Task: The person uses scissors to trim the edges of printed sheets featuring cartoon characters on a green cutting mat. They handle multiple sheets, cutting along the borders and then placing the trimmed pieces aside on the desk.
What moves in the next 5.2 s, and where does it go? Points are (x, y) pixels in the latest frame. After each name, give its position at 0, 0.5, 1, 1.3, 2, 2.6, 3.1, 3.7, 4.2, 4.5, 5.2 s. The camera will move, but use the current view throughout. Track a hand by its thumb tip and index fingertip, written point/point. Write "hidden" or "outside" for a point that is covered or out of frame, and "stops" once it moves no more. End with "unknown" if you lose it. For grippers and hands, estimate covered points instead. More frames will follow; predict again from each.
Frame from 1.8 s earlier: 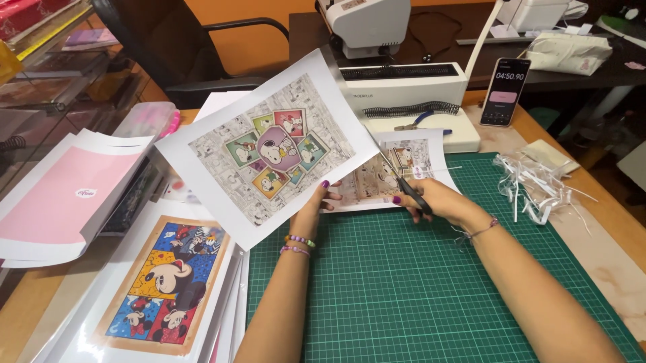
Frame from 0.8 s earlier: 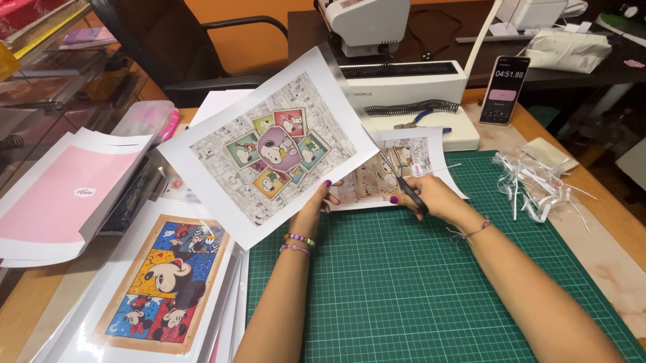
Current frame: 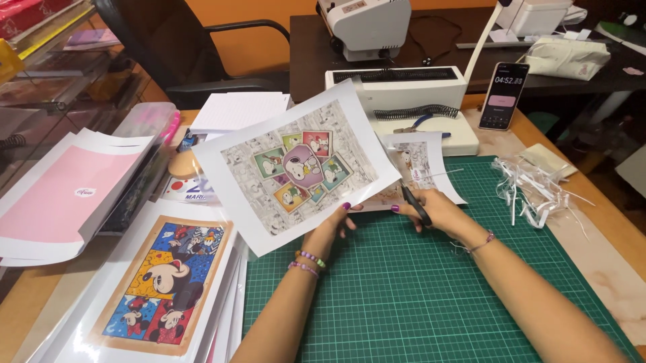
laminated sheet with colorful Snoopy panels: (300, 165) (299, 168) (299, 168) (312, 170) (322, 173) (329, 175) (317, 169) (336, 169) (329, 167) (327, 167) (322, 166)
black-handled scissors: (404, 188) (403, 188) (402, 188) (413, 198) (418, 206) (418, 184) (418, 166) (445, 151) (422, 165) stops
left hand: (350, 205)/(356, 215) (345, 209)/(351, 212) (349, 206)/(353, 209) (357, 213)/(358, 220) (362, 220)/(365, 225) (366, 223)/(371, 230) (353, 215)/(356, 222) (332, 209)/(329, 208) (307, 194)/(306, 196) (302, 191)/(301, 193) (294, 190)/(294, 194)
right hand: (392, 210)/(408, 217) (390, 211)/(408, 219) (391, 211)/(406, 217) (395, 205)/(406, 212) (404, 204)/(409, 208) (402, 183)/(408, 191) (409, 185)/(422, 197) (422, 169)/(426, 167) (409, 191)/(411, 193) (405, 197)/(410, 198) (404, 188)/(404, 189)

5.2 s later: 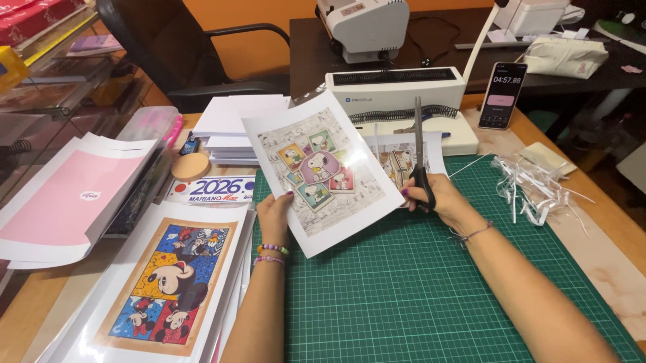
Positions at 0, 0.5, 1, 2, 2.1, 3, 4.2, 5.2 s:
laminated sheet with colorful Snoopy panels: (321, 168) (360, 212) (330, 182) (244, 169) (244, 167) (265, 166) (287, 166) (309, 170)
black-handled scissors: (420, 166) (439, 158) (426, 177) (394, 192) (391, 199) (391, 192) (394, 188) (411, 198)
left hand: (294, 193)/(294, 196) (318, 204)/(327, 206) (374, 211)/(375, 216) (302, 182)/(316, 191) (300, 185)/(314, 193) (315, 192)/(324, 200) (338, 198)/(347, 212) (352, 206)/(363, 221)
right hand: (403, 189)/(402, 190) (412, 179)/(418, 180) (389, 189)/(396, 187) (383, 210)/(391, 213) (383, 220)/(397, 225) (379, 212)/(398, 223) (382, 206)/(400, 219) (391, 200)/(399, 209)

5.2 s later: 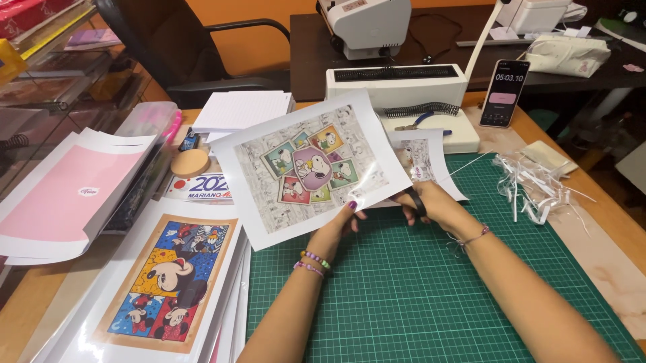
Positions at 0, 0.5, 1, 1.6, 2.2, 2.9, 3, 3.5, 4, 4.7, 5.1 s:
laminated sheet with colorful Snoopy panels: (311, 167) (310, 168) (325, 172) (325, 171) (336, 172) (293, 169) (284, 172) (269, 174) (281, 169) stops
black-handled scissors: (413, 196) (413, 196) (420, 205) hidden hidden (413, 180) (417, 192) (404, 215) (402, 220) stops
bunch of thin white laminate strips: hidden hidden hidden hidden hidden (383, 162) (383, 162) (383, 162) (383, 162) (404, 155) (440, 156)
left hand: (354, 204)/(364, 218) (353, 204)/(363, 218) (362, 209)/(370, 225) (363, 212)/(370, 227) (371, 219)/(375, 236) (333, 201)/(342, 213) (328, 199)/(338, 210) (314, 197)/(324, 209) (325, 197)/(335, 211) stops
right hand: (393, 198)/(401, 206) (388, 200)/(402, 208) (403, 193)/(404, 201) (408, 199)/(406, 203) (404, 190)/(404, 189) (405, 205)/(416, 208) (415, 219)/(418, 211) (434, 231)/(422, 218) (392, 192)/(394, 171) (411, 176)/(407, 167) (450, 164)/(451, 153)

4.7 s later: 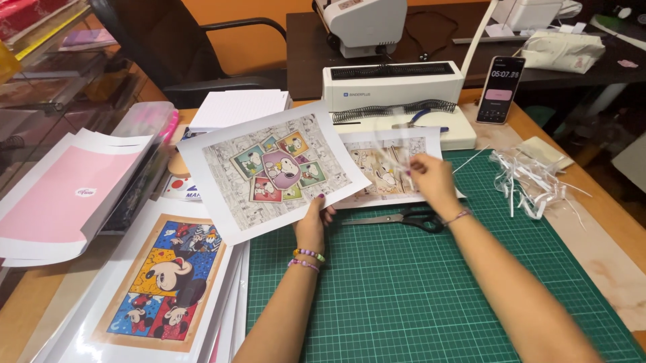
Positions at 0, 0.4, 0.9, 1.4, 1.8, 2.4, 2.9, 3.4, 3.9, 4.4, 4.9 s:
laminated sheet with colorful Snoopy panels: (278, 169) (280, 168) (293, 166) (311, 163) (327, 162) (384, 143) (366, 134) (351, 132) (332, 149) (225, 188) (86, 196)
bunch of thin white laminate strips: (402, 153) (438, 153) (533, 145) (522, 159) (524, 165) (524, 165) (524, 165) hidden hidden hidden hidden
left hand: (322, 196)/(332, 209) (323, 196)/(333, 209) (333, 200)/(338, 214) (341, 205)/(342, 215) (352, 204)/(353, 217) (337, 195)/(340, 191) (354, 193)/(347, 185) (362, 199)/(351, 187) (340, 195)/(338, 196) (229, 241)/(250, 242) (52, 247)/(89, 248)
right hand: (408, 173)/(405, 165) (448, 161)/(449, 150) (530, 154)/(537, 145) (523, 159)/(527, 149) (403, 186)/(403, 168) (459, 152)/(462, 138) (437, 153)/(432, 147) (380, 173)/(383, 155) (383, 167)/(375, 155) (290, 189)/(283, 180) (142, 178)/(144, 172)

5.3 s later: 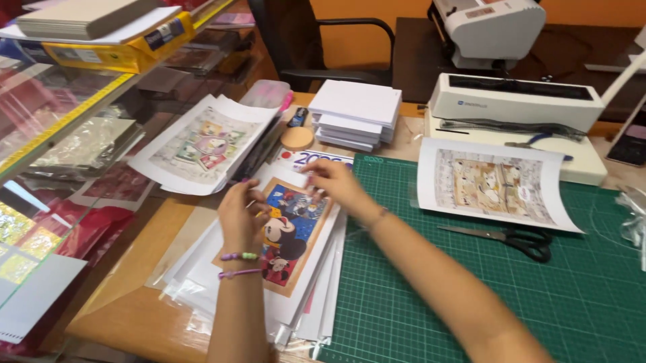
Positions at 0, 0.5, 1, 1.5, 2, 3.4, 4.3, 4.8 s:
laminated sheet with beige Snoopy comic print: (489, 187) (490, 186) (466, 180) (403, 145) (391, 149) (359, 168) (372, 169) (373, 170)
black-handled scissors: (504, 237) (504, 237) (504, 237) (497, 235) (494, 238) (508, 226) (506, 217) (508, 217)
left hand: (248, 182)/(257, 182) (425, 198)/(424, 199) (455, 185)/(472, 193) (398, 178)/(388, 180) (380, 178)/(370, 181) (422, 186)/(426, 188) (434, 196)/(437, 196) (438, 194)/(440, 194)
right hand: (307, 181)/(301, 170) (469, 225)/(459, 211) (457, 216)/(448, 210) (510, 234)/(501, 226) (523, 252)/(512, 237) (494, 247)/(511, 253) (492, 237)/(508, 247) (491, 238)/(511, 247)

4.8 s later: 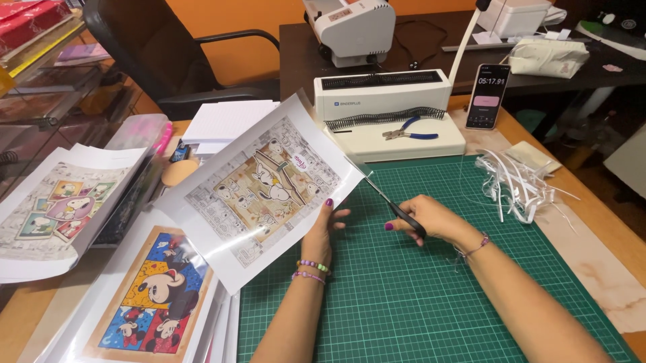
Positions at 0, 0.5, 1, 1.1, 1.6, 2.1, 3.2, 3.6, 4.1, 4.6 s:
laminated sheet with beige Snoopy comic print: (262, 190) (286, 189) (306, 186) (307, 187) (307, 188) (320, 189) (337, 190) (321, 180) (336, 171) (349, 177)
black-handled scissors: (392, 205) (395, 204) (402, 204) (403, 204) (405, 206) (413, 216) (425, 181) (429, 166) (435, 166) (429, 170)
left hand: (330, 198)/(335, 196) (346, 205)/(356, 203) (361, 212)/(371, 213) (364, 212)/(375, 213) (364, 213)/(374, 215) (375, 220)/(384, 223) (385, 228)/(395, 234) (337, 223)/(338, 228) (359, 227)/(366, 227) (386, 227)/(397, 238)
right hand: (383, 229)/(402, 231) (383, 221)/(399, 226) (385, 215)/(400, 221) (386, 215)/(401, 221) (389, 216)/(399, 221) (400, 216)/(400, 214) (403, 193)/(403, 195) (408, 179)/(410, 181) (403, 184)/(409, 181) (401, 196)/(405, 190)

